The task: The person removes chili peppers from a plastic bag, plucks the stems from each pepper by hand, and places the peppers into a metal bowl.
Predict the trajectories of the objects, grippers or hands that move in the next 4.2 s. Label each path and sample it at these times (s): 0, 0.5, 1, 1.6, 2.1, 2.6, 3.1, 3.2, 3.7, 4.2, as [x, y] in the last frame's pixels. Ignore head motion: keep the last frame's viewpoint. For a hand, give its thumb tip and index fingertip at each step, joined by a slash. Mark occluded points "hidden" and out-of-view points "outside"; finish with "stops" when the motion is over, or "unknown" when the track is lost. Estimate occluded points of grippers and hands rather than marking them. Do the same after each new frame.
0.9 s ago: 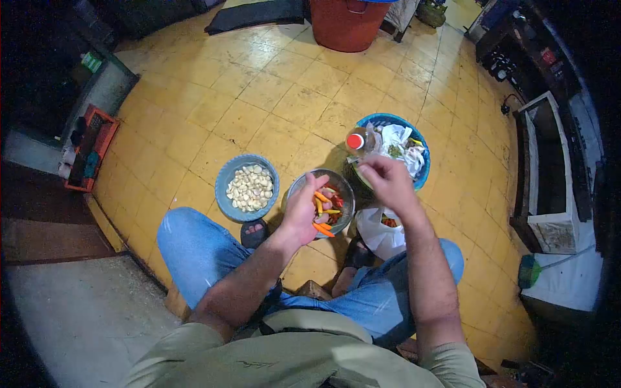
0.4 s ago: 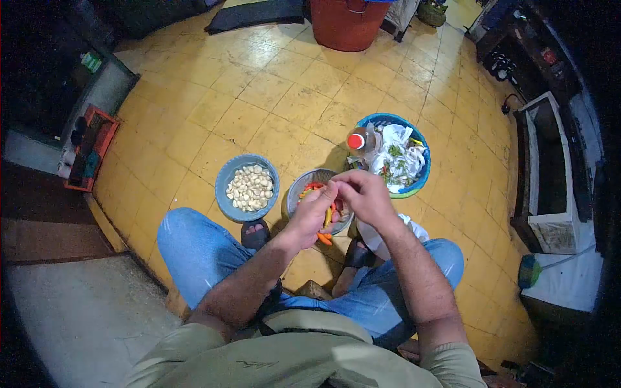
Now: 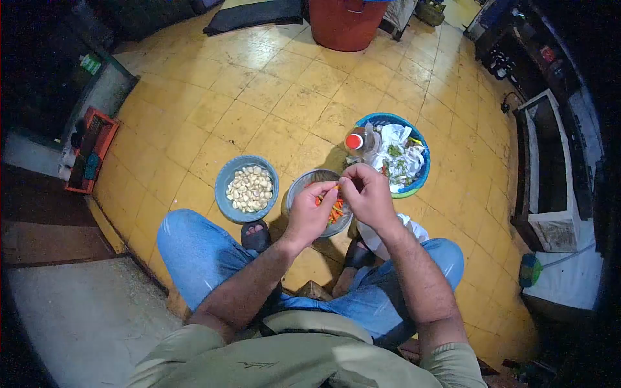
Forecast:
handful of chili peppers: [321, 206] [320, 212] [321, 219] [326, 216] [324, 217] [326, 219] [323, 209] [323, 209] [323, 216] [320, 217]
red chili pepper: hidden hidden hidden [325, 202] [390, 148] stops
orange-red chili pepper: hidden hidden hidden hidden hidden hidden [341, 186] [341, 185] [396, 157] [400, 161]
yellow chili pepper: hidden hidden hidden [329, 214] [325, 211] [328, 213] [324, 209] [324, 208] [320, 205] [320, 204]
left hand: [334, 192]/[338, 188] [332, 186]/[334, 180] [301, 175]/[328, 177] [307, 174]/[331, 174] [301, 172]/[325, 174] [316, 180]/[334, 181] [337, 193]/[338, 191] [337, 192]/[339, 188] [299, 172]/[326, 175] [306, 176]/[323, 174]
right hand: [345, 177]/[347, 179] [400, 145]/[402, 156] [321, 208]/[324, 201] [333, 194]/[333, 195] [401, 148]/[404, 146] [331, 199]/[337, 193] [344, 177]/[346, 182] [347, 176]/[348, 180] [406, 148]/[407, 143] [322, 209]/[331, 204]

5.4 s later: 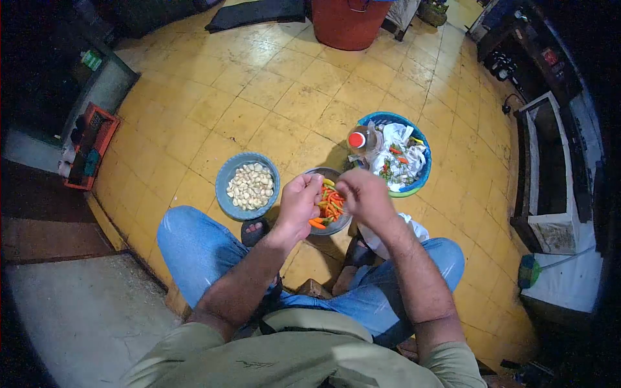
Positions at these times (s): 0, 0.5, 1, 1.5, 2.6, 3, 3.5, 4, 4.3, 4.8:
handful of chili peppers: [317, 220] [319, 218] [320, 230] [326, 230] [321, 232] [320, 228] [320, 217] [313, 226] [316, 211] [313, 207]
light green chili pepper: hidden [319, 207] [328, 195] [338, 182] [342, 198] [340, 178] hidden hidden hidden hidden
left hand: [319, 176]/[321, 181] [298, 168]/[323, 175] [296, 171]/[330, 182] [334, 185]/[336, 183] [337, 199]/[341, 195] [331, 184]/[337, 180] [291, 162]/[314, 162] [301, 163]/[323, 167] [283, 169]/[299, 168] [277, 169]/[292, 169]
right hand: [342, 187]/[345, 186] [344, 192]/[339, 181] [318, 221]/[320, 210] [343, 177]/[345, 175] [344, 188]/[345, 190] [405, 152]/[403, 141] [323, 209]/[330, 222] [326, 224]/[333, 224] [329, 203]/[334, 205] [413, 149]/[414, 141]

